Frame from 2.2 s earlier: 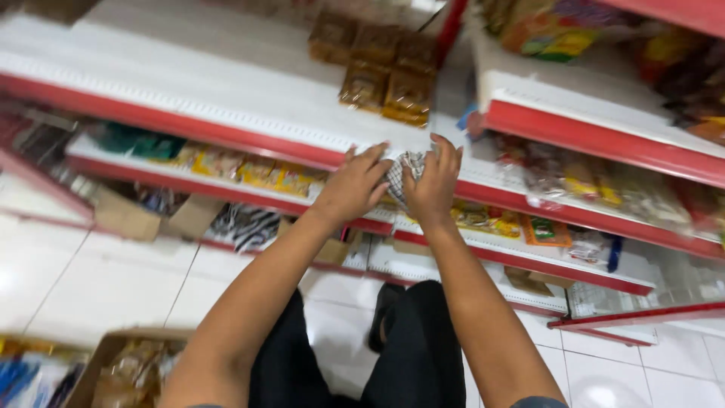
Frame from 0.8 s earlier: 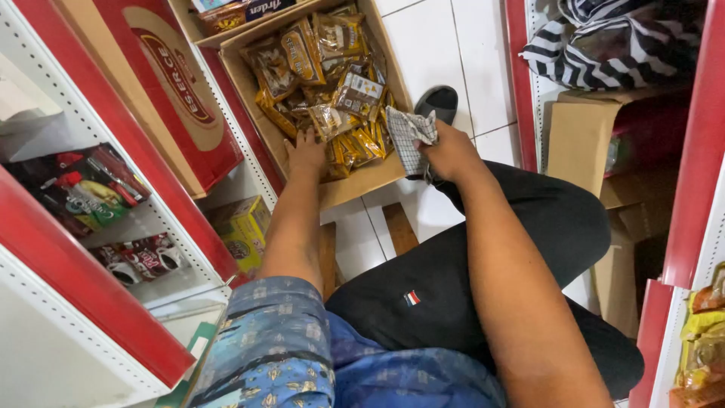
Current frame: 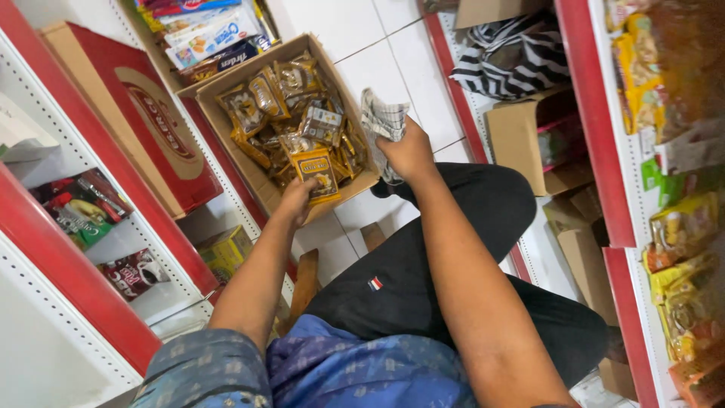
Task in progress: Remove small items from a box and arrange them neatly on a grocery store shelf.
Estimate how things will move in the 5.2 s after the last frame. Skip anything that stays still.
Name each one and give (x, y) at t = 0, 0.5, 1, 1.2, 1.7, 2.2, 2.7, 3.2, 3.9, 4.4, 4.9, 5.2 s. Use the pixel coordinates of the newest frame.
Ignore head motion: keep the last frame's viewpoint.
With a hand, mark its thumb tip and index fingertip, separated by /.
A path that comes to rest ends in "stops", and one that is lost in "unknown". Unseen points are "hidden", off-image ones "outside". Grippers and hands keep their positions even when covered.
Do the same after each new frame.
checkered cloth: (382, 128) (675, 233) (644, 356) outside (715, 381) outside outside outside outside outside outside outside
gold-brown coffee sachet: (316, 176) (510, 225) (584, 269) (611, 287) (634, 267) (706, 267) outside outside outside outside stops
left hand: (319, 184)/(321, 175) (553, 220)/(568, 224) (643, 287)/(647, 304) (691, 307)/(682, 306) (694, 307)/(706, 333) outside outside outside outside outside outside outside
right hand: (380, 140)/(386, 118) (656, 268)/outside (632, 366)/(641, 345) outside/(680, 396) (681, 388)/outside outside outside outside outside outside outside outside

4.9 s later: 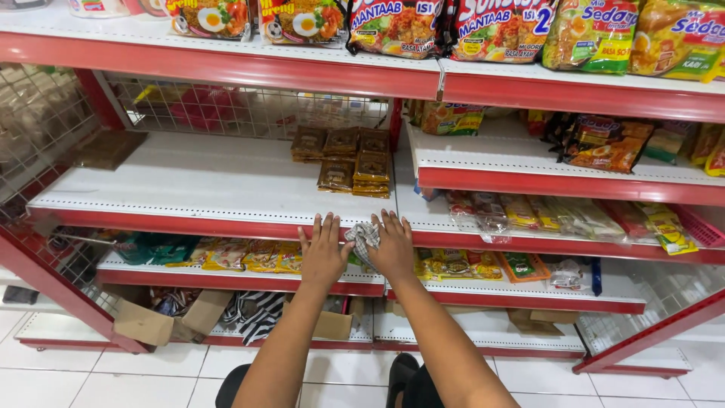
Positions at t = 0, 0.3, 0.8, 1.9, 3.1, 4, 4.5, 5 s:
checkered cloth: (361, 239) (350, 245) outside outside (254, 364) (338, 357) (347, 407) (340, 261)
gold-brown coffee sachet: hidden hidden hidden hidden outside outside (319, 367) (312, 233)
left hand: (354, 243)/(335, 218) (326, 283)/(314, 257) outside outside (234, 407)/(258, 386) (339, 370)/(357, 356) (301, 356)/(303, 363) (312, 242)/(288, 217)
right hand: (365, 245)/(374, 215) (356, 256)/(357, 225) outside outside (267, 388)/(256, 356) (345, 377)/(343, 336) (338, 399)/(343, 383) (345, 260)/(349, 247)

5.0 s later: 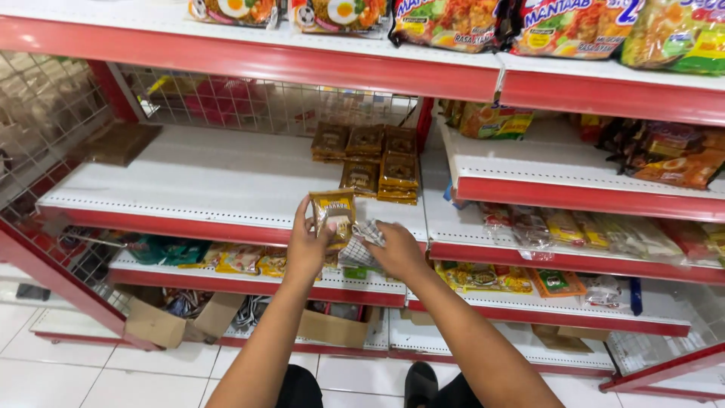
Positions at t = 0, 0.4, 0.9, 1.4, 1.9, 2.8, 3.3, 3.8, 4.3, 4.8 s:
checkered cloth: (359, 245) (368, 247) (366, 246) (366, 247) (366, 247) (361, 247) (315, 266) outside outside outside
gold-brown coffee sachet: (333, 216) (343, 179) (351, 179) (358, 179) (361, 178) stops
left hand: (333, 225)/(310, 200) (346, 188)/(327, 162) (352, 197)/(347, 176) (355, 196)/(344, 172) (351, 194)/(351, 181) (341, 197)/(332, 179) (304, 287)/(297, 277) outside outside outside
right hand: (364, 243)/(368, 232) (361, 234)/(375, 225) (359, 237)/(374, 226) (358, 238)/(373, 230) (358, 238)/(373, 228) (356, 235)/(372, 227) (314, 271)/(326, 254) (251, 395)/(237, 401) outside outside

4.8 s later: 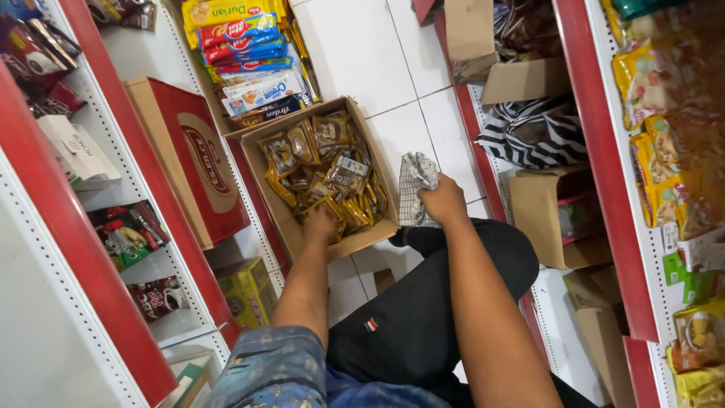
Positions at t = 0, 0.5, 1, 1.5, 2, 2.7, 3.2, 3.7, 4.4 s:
checkered cloth: (416, 188) (406, 189) (433, 178) (517, 244) (598, 392) (595, 377) outside outside outside
gold-brown coffee sachet: hidden hidden (367, 210) (499, 296) (546, 285) (608, 316) outside outside outside
left hand: (332, 215)/(327, 209) (329, 210)/(328, 207) (355, 193)/(362, 190) (502, 219)/(534, 227) (555, 259)/(564, 263) (631, 300)/(627, 306) outside outside outside
right hand: (420, 192)/(424, 179) (410, 194)/(413, 181) (441, 184)/(444, 171) (519, 289)/(520, 240) (595, 397)/(596, 379) (596, 384)/(599, 366) outside outside outside

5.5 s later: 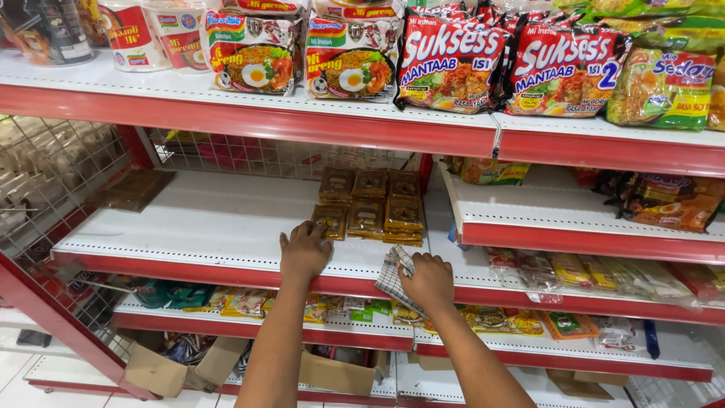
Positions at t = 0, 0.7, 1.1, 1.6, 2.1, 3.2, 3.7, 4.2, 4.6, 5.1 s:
checkered cloth: (395, 273) (395, 274) (394, 275) (394, 276) (395, 275) (391, 270) (388, 291) outside outside outside
left hand: (328, 243)/(322, 225) (328, 243)/(323, 224) (330, 244)/(319, 222) (331, 243)/(319, 219) (333, 246)/(330, 228) (336, 251)/(327, 231) (353, 315)/(328, 277) outside outside outside
right hand: (400, 266)/(413, 265) (400, 267)/(413, 267) (399, 267)/(412, 267) (399, 267)/(413, 267) (400, 267)/(413, 267) (396, 262)/(409, 257) (391, 288)/(401, 278) outside outside outside

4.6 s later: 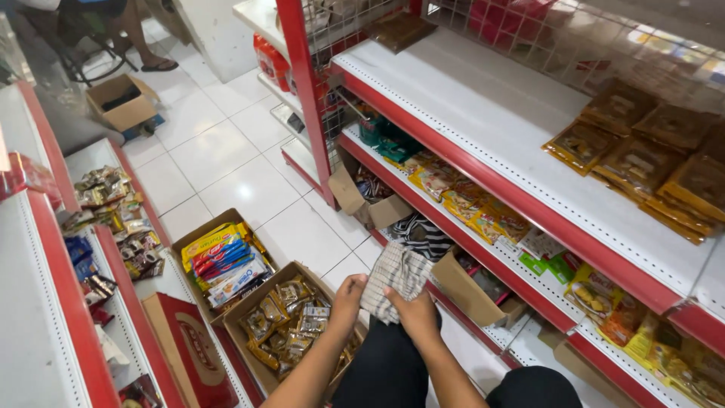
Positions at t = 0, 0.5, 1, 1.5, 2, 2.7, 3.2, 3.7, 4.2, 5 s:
checkered cloth: (394, 281) (345, 299) (347, 328) (342, 327) (346, 323) (343, 289) (330, 317) (430, 400) (403, 357) outside
gold-brown coffee sachet: hidden hidden hidden hidden hidden (315, 333) (350, 350) (387, 346) outside (451, 359)
left hand: (364, 280)/(367, 281) (288, 356)/(294, 361) (319, 405)/(315, 394) (313, 396)/(315, 385) (318, 372)/(311, 367) (305, 329)/(309, 321) (334, 327)/(351, 318) (365, 322)/(385, 323) (400, 331)/(426, 329) (439, 335)/(439, 327)
right hand: (386, 290)/(393, 278) (344, 306)/(360, 297) (351, 333)/(360, 321) (349, 331)/(354, 322) (352, 327)/(356, 316) (350, 299)/(349, 285) (352, 335)/(334, 302) (436, 402)/(430, 380) (411, 384)/(417, 351) (482, 398)/(482, 381)

